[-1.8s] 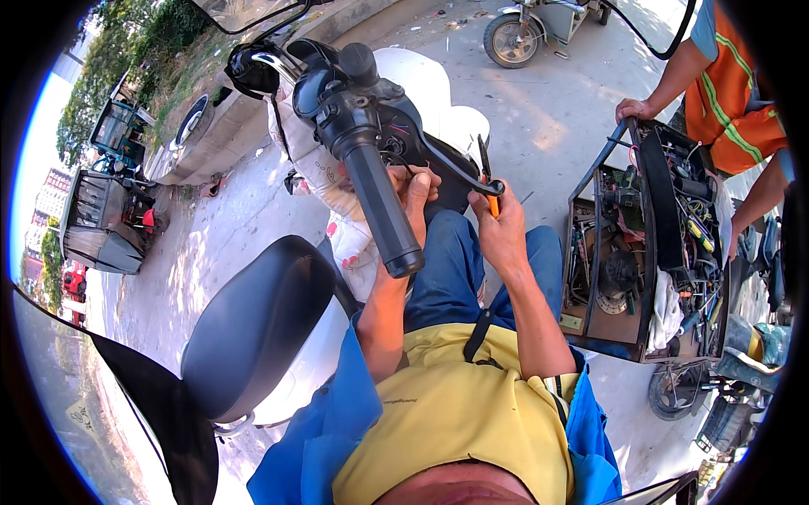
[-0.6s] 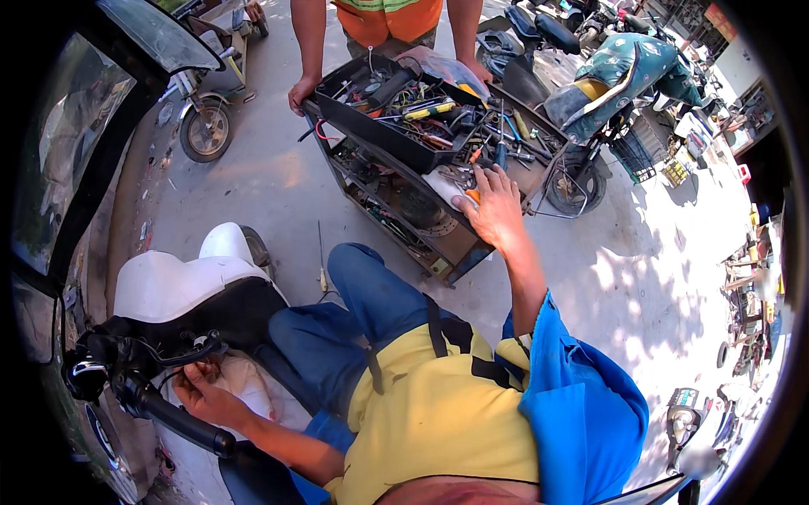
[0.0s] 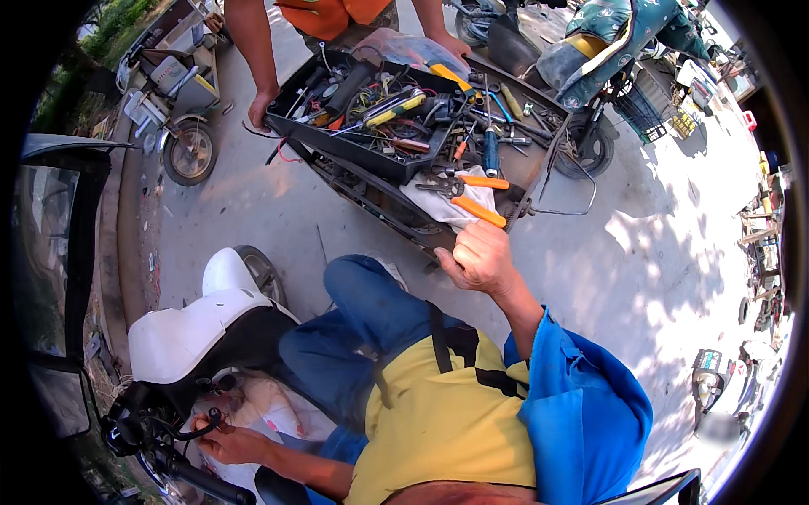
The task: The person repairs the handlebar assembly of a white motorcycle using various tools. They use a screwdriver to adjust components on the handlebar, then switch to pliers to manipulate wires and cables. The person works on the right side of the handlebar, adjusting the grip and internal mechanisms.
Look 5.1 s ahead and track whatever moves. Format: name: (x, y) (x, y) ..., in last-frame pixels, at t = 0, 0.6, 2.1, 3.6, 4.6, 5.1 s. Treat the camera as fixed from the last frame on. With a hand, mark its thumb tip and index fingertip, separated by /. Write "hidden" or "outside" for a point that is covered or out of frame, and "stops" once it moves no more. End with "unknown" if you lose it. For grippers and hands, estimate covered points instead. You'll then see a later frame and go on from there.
black metal tool cart: (415, 145) (419, 137) (388, 174) stops
thin handlebar switch wires: (190, 438) (196, 433) hidden hidden (199, 409) (199, 408)
left hand: (195, 423)/(196, 416) (198, 413)/(198, 407) (308, 437)/(306, 433) (340, 393)/(320, 399) (188, 407)/(185, 399) (206, 416)/(208, 413)
right hand: (445, 252)/(473, 264) (456, 253)/(483, 265) (359, 58)/(364, 46) (313, 360)/(313, 357) (190, 386)/(188, 381) (220, 403)/(218, 399)

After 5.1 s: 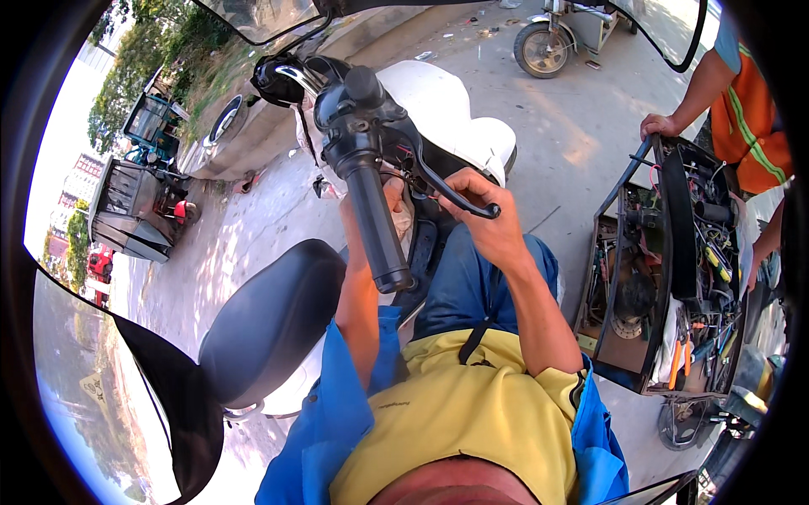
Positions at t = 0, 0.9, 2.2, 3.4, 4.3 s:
left hand: (395, 184)/(397, 185) (410, 185)/(406, 177) (400, 173)/(406, 173) (390, 183)/(389, 173) (391, 187)/(379, 176)
right hand: (440, 201)/(440, 196) (424, 169)/(415, 181) (420, 163)/(418, 181) (418, 170)/(416, 181) (410, 168)/(410, 177)

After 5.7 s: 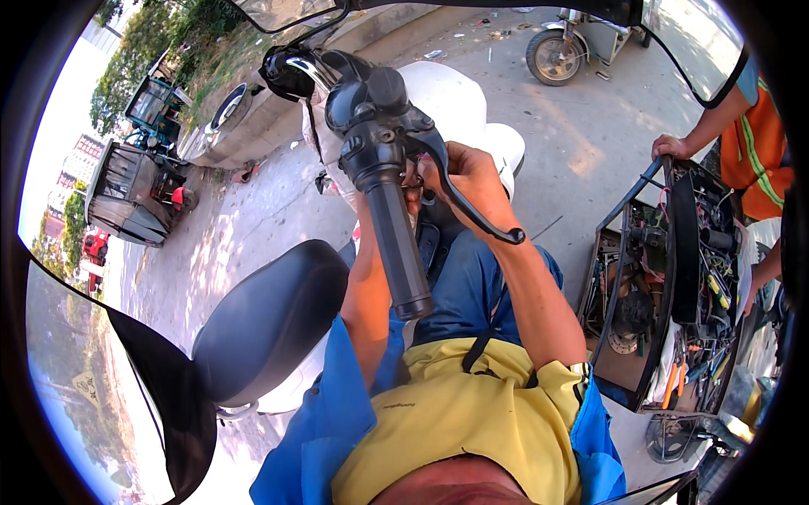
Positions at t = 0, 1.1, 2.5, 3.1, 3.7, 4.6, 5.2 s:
left hand: (386, 163)/(403, 164) (415, 170)/(404, 159) (408, 187)/(397, 179) (403, 169)/(407, 165) (403, 182)/(401, 172) (411, 174)/(407, 168) (401, 180)/(400, 174)

